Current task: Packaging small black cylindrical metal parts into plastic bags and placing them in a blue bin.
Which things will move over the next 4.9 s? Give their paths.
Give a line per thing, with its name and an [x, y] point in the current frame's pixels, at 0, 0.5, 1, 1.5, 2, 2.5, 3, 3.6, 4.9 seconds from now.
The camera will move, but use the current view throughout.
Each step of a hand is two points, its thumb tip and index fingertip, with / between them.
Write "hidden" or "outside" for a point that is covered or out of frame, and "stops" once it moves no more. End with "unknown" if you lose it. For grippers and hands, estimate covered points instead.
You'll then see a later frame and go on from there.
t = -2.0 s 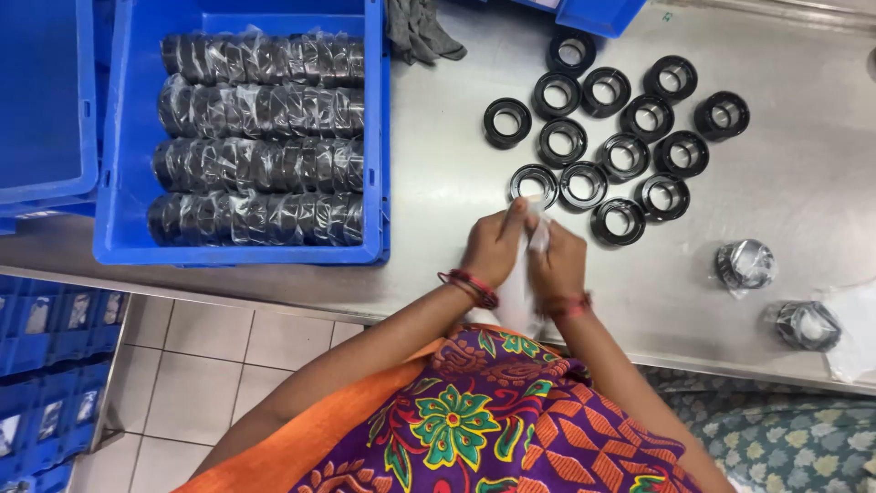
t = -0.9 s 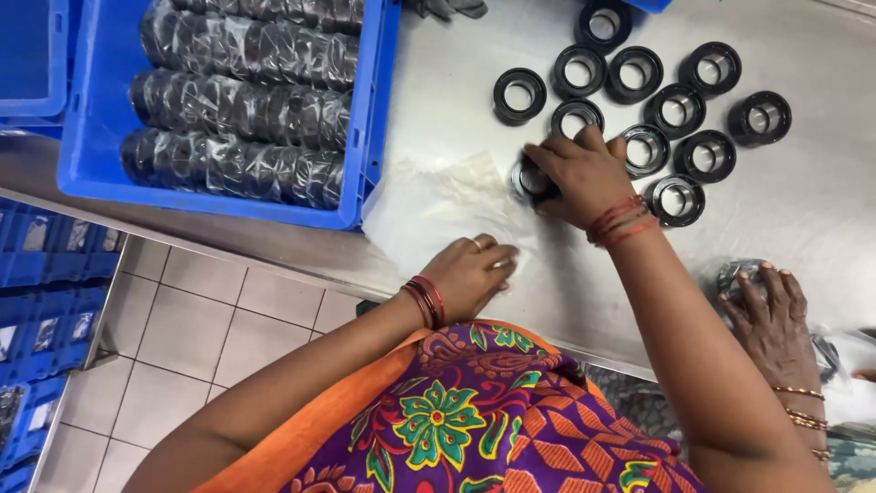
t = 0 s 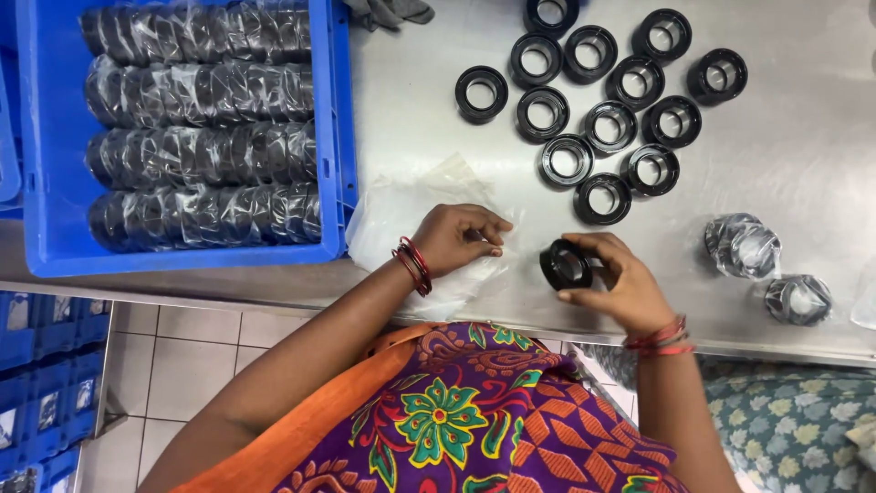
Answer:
black metal ring: [565, 266] [552, 249] [522, 210] [472, 164] [472, 164] [472, 164] [472, 164] hidden hidden
black metal ring: [565, 160] [565, 160] [565, 160] [562, 159] [567, 205] [522, 253] [525, 223] [473, 170] [467, 163]
black metal ring: [542, 114] [542, 114] [542, 114] [542, 114] [542, 114] [542, 114] [542, 114] [542, 114] [509, 217]
left hand: [498, 251]/[492, 243] [535, 239]/[541, 230] [505, 234]/[503, 227] [499, 279]/[494, 266] [500, 256]/[500, 244] [498, 245]/[501, 237] [513, 250]/[511, 242] [492, 267]/[492, 262] [492, 264]/[492, 256]
right hand: [562, 298]/[565, 240] [538, 282]/[537, 223] [538, 222]/[527, 195] [551, 185]/[576, 130] [564, 236]/[572, 178] [534, 272]/[533, 238] [536, 198]/[521, 199] [497, 184]/[489, 163] [506, 241]/[514, 212]

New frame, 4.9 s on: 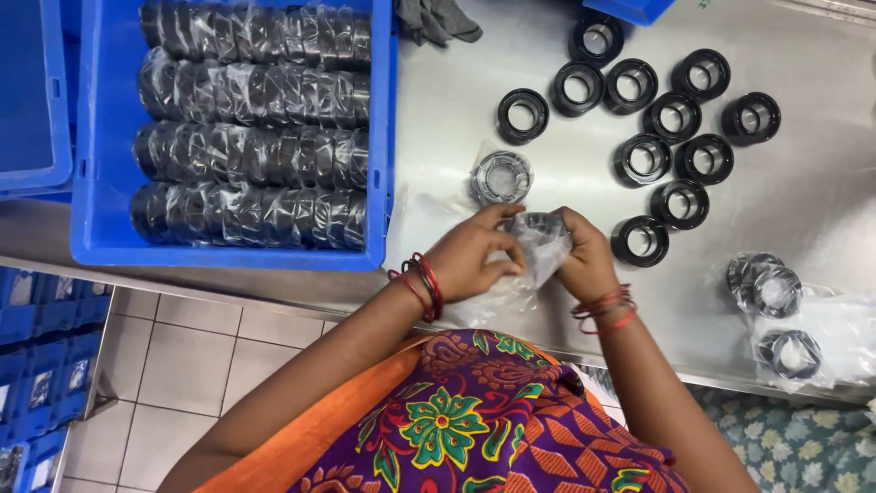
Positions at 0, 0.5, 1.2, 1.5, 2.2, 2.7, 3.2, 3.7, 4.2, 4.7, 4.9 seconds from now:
black metal ring: [539, 236] [510, 174] stops
black metal ring: [521, 116] [521, 116] [557, 163] [549, 273] [557, 257] [579, 255] [566, 205] [566, 205] [566, 205] [566, 205] hidden
black metal ring: [639, 241] [639, 241] [639, 241] [639, 241] [639, 241] [639, 241] [659, 240] [587, 291] [570, 269] [578, 253] [582, 204]
left hand: [521, 281]/[522, 273] [498, 245]/[498, 221] [504, 261]/[503, 264] [510, 266]/[509, 261] [570, 277]/[568, 268] [546, 281]/[544, 272] [531, 276]/[533, 277] [531, 285]/[530, 279] [577, 297]/[577, 287] [539, 277]/[539, 268] [519, 282]/[522, 278]
right hand: [531, 258]/[542, 231] [541, 186]/[531, 171] [564, 199]/[539, 135] [558, 290]/[552, 219] [537, 265]/[542, 222] [570, 259]/[580, 251] [612, 254]/[689, 234] [578, 315]/[577, 258] [536, 282]/[544, 248] [565, 253]/[561, 246] [588, 221]/[590, 205]

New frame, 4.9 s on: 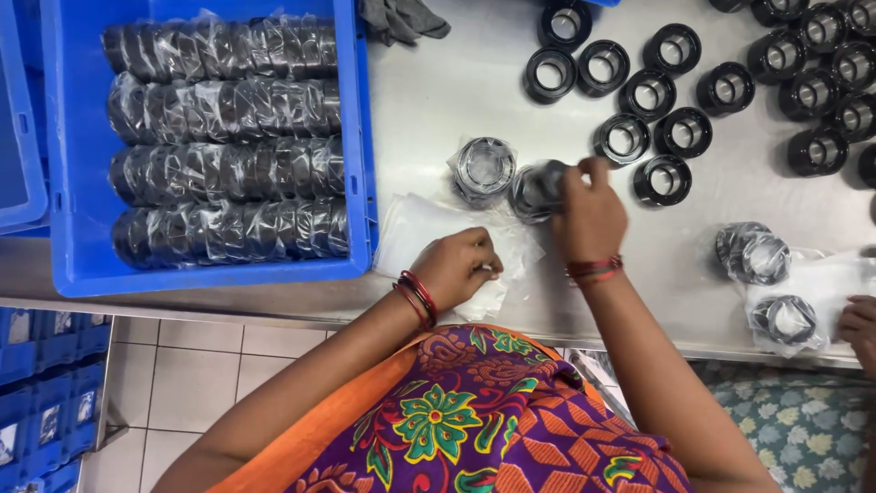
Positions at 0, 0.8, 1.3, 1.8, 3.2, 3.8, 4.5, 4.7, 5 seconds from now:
black metal ring: [661, 181] [528, 272] [518, 255] [538, 227] [522, 189] stops
black metal ring: [620, 140] [620, 140] [620, 140] [620, 140] [540, 261] [558, 253] [569, 172] stops
black metal ring: [682, 133] [682, 133] [682, 133] [682, 133] [682, 133] [682, 133] [656, 140] [601, 240] [515, 270]
left hand: [495, 271]/[497, 267] [505, 260]/[504, 256] [545, 259]/[546, 250] [515, 263]/[513, 249] [553, 272]/[549, 266] [520, 275]/[524, 261] [510, 270]/[511, 271] [513, 278]/[512, 272] [536, 283]/[536, 275]
right hand: [559, 202]/[559, 185] [532, 285]/[539, 233] [509, 259]/[512, 227] [530, 239]/[533, 241] [554, 309]/[540, 235] [546, 268]/[546, 263] [627, 151]/[708, 108] [607, 266]/[616, 197] [564, 301]/[564, 254]

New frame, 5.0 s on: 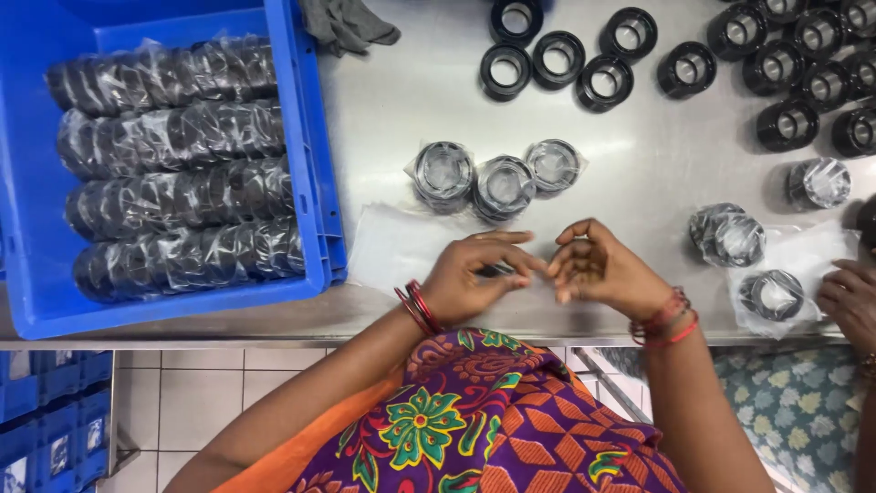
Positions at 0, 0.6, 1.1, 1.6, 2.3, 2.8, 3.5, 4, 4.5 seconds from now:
black metal ring: [443, 173] [443, 173] [443, 173] [443, 173] [443, 173] [443, 173] [431, 179] [322, 115] [349, 107]
black metal ring: [504, 186] [504, 186] [504, 186] [504, 186] [504, 186] [504, 186] [497, 206] [391, 122] [413, 109]
black metal ring: [495, 268] [536, 265] [549, 156] [549, 156] [549, 156] [549, 156] hidden hidden hidden
black metal ring: [604, 84] [604, 84] [604, 84] [598, 155] [519, 275] [567, 178] [540, 192] [447, 115] [475, 107]
black metal ring: [505, 71] [505, 71] [505, 71] [505, 71] [505, 71] [505, 71] [505, 71] [505, 71] [524, 83]
left hand: [523, 278]/[522, 270] [509, 289]/[507, 279] [481, 294]/[484, 287] [492, 272]/[489, 265] [529, 304]/[529, 292] [494, 252]/[497, 234] [493, 245]/[475, 163] [406, 172]/[362, 93] [462, 267]/[459, 255]
right hand: [554, 295]/[554, 246] [533, 280]/[525, 266] [603, 183]/[584, 142] [596, 177]/[627, 115] [544, 239]/[522, 229] [567, 191]/[565, 171] [531, 240]/[537, 145] [440, 150]/[467, 75] [549, 117]/[504, 65]

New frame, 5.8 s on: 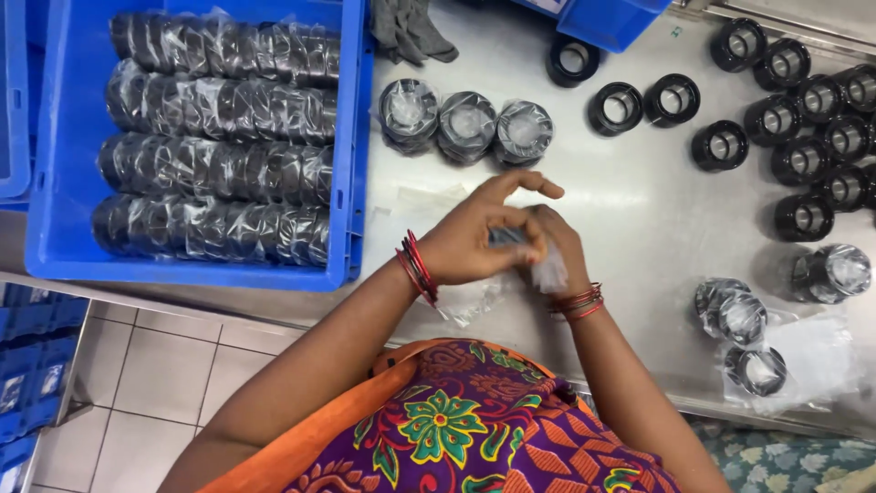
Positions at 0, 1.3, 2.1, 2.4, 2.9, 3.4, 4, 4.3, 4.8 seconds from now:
black metal ring: [513, 244] [558, 171] [558, 171] [558, 171] hidden hidden hidden hidden hidden
black metal ring: [615, 108] [563, 252] [541, 238] [551, 219] [557, 175] [557, 175] [557, 175] [557, 175] hidden
black metal ring: [572, 59] [572, 59] [572, 59] [572, 59] [560, 61] [622, 163] [499, 247] [535, 264] [566, 177]
left hand: [536, 262]/[533, 255] [506, 252]/[506, 249] [512, 271]/[514, 262] [527, 245]/[526, 235] [485, 273]/[480, 273] [493, 269]/[493, 260] [528, 261]/[529, 258] [530, 292]/[533, 281] [512, 253]/[517, 230]
right hand: [516, 243]/[523, 223] [567, 286]/[548, 236] [544, 246]/[540, 236] [549, 220]/[544, 216] [581, 111]/[549, 58] [617, 202]/[618, 141] [556, 284]/[554, 247] [527, 256]/[530, 234] [593, 197]/[590, 171]

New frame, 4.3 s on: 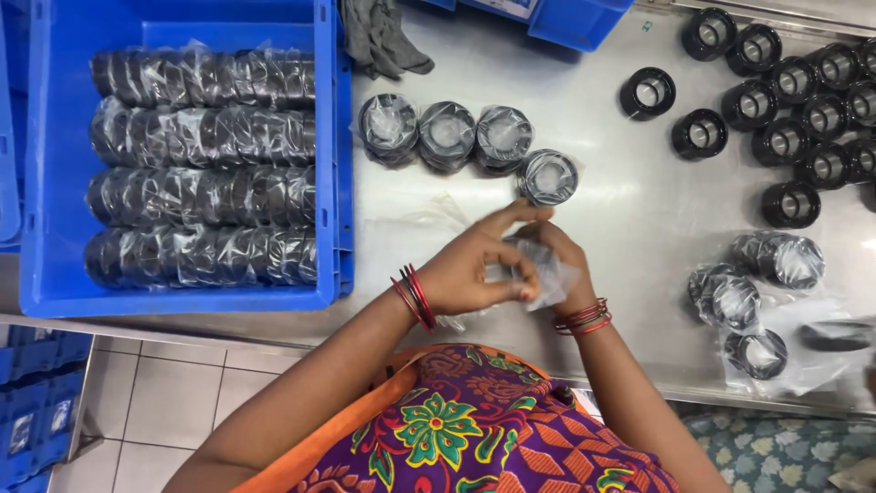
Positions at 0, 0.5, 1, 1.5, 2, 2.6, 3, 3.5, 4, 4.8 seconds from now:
black metal ring: [527, 267] [552, 180] stops
black metal ring: [646, 93] [646, 93] [632, 113] [533, 285] [528, 272] [593, 200] [593, 200] [593, 200] [593, 200] hidden
black metal ring: [698, 134] [698, 134] [698, 134] [698, 134] [698, 134] [698, 134] [677, 191] [573, 288] [515, 279] [628, 202]
left hand: [525, 295]/[527, 284] [506, 257]/[509, 235] [491, 264]/[490, 265] [505, 277]/[505, 273] [519, 302]/[517, 292] [486, 279]/[479, 272] [483, 256]/[485, 250] [506, 271]/[506, 265] [549, 280]/[549, 274] [496, 269]/[498, 265]
right hand: [522, 260]/[523, 238] [582, 197]/[577, 172] [618, 148]/[620, 91] [530, 290]/[541, 249] [522, 266]/[525, 246] [618, 224]/[642, 170] [653, 211]/[684, 164] [572, 309]/[579, 249] [509, 304]/[518, 245] [618, 234]/[620, 203]

